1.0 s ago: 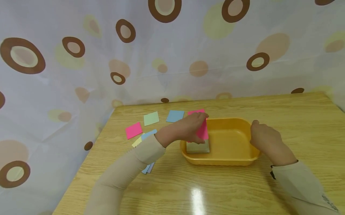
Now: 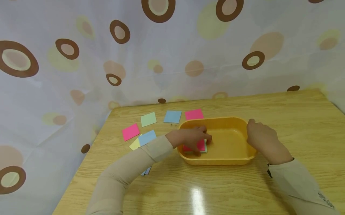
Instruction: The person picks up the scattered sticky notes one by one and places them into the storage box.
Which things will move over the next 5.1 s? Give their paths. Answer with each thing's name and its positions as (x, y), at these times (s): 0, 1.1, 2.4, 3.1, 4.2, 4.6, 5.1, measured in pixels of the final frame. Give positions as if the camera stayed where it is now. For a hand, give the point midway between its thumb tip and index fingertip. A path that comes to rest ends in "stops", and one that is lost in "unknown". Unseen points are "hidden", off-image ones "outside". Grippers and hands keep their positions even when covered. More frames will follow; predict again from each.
left hand: (207, 148) (209, 146) (208, 149) (207, 123) (200, 114) (199, 117) (197, 116)

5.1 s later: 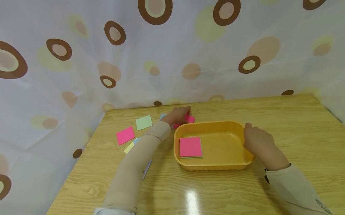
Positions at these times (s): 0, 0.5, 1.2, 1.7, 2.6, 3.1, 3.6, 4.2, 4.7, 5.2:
pink sticky note pad: (185, 121) (179, 113) (188, 132) (190, 144) (191, 147) (194, 148) (194, 148) (194, 148) (190, 148) (190, 148)
left hand: (194, 119) (186, 107) (197, 123) (197, 133) (198, 136) (204, 151) (204, 152) (205, 152) (188, 118) (172, 121)

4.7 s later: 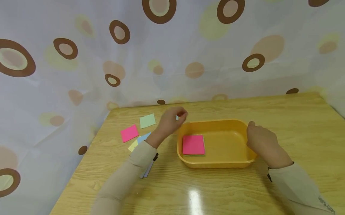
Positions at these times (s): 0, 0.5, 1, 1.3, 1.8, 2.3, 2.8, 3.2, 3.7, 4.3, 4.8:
blue sticky note pad: (171, 118) (172, 117) (173, 117) (173, 110) (212, 131) (220, 142) (217, 145) (216, 145) (217, 146) (218, 148) (218, 148)
left hand: (191, 116) (175, 119) (174, 116) (175, 106) (214, 123) (217, 132) (213, 136) (220, 140) (219, 144) (214, 136) (165, 128)

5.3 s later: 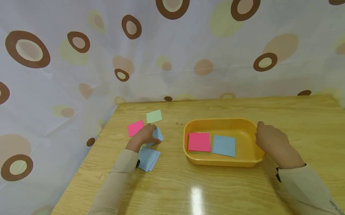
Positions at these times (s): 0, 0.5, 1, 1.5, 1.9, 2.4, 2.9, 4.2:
blue sticky note pad: (155, 136) (157, 134) (159, 134) (175, 120) (221, 132) (232, 142) (231, 146) (226, 145)
left hand: (163, 133) (165, 131) (168, 129) (178, 111) (222, 123) (232, 132) (236, 139) (191, 108)

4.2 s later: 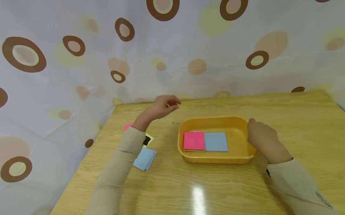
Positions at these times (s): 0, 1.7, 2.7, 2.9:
light green sticky note pad: hidden (157, 109) (219, 141) hidden
left hand: (184, 107) (158, 105) (217, 126) unknown

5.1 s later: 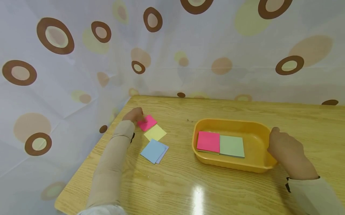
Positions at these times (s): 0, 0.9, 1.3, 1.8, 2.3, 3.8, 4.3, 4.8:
pink sticky note pad: (147, 123) (163, 104) (232, 133) (232, 143) (233, 145) stops
yellow sticky note pad: (155, 133) (155, 133) (155, 133) (155, 133) (155, 133) hidden (160, 131) (165, 126)
left hand: (150, 119) (163, 101) (228, 122) (230, 129) (235, 143) unknown

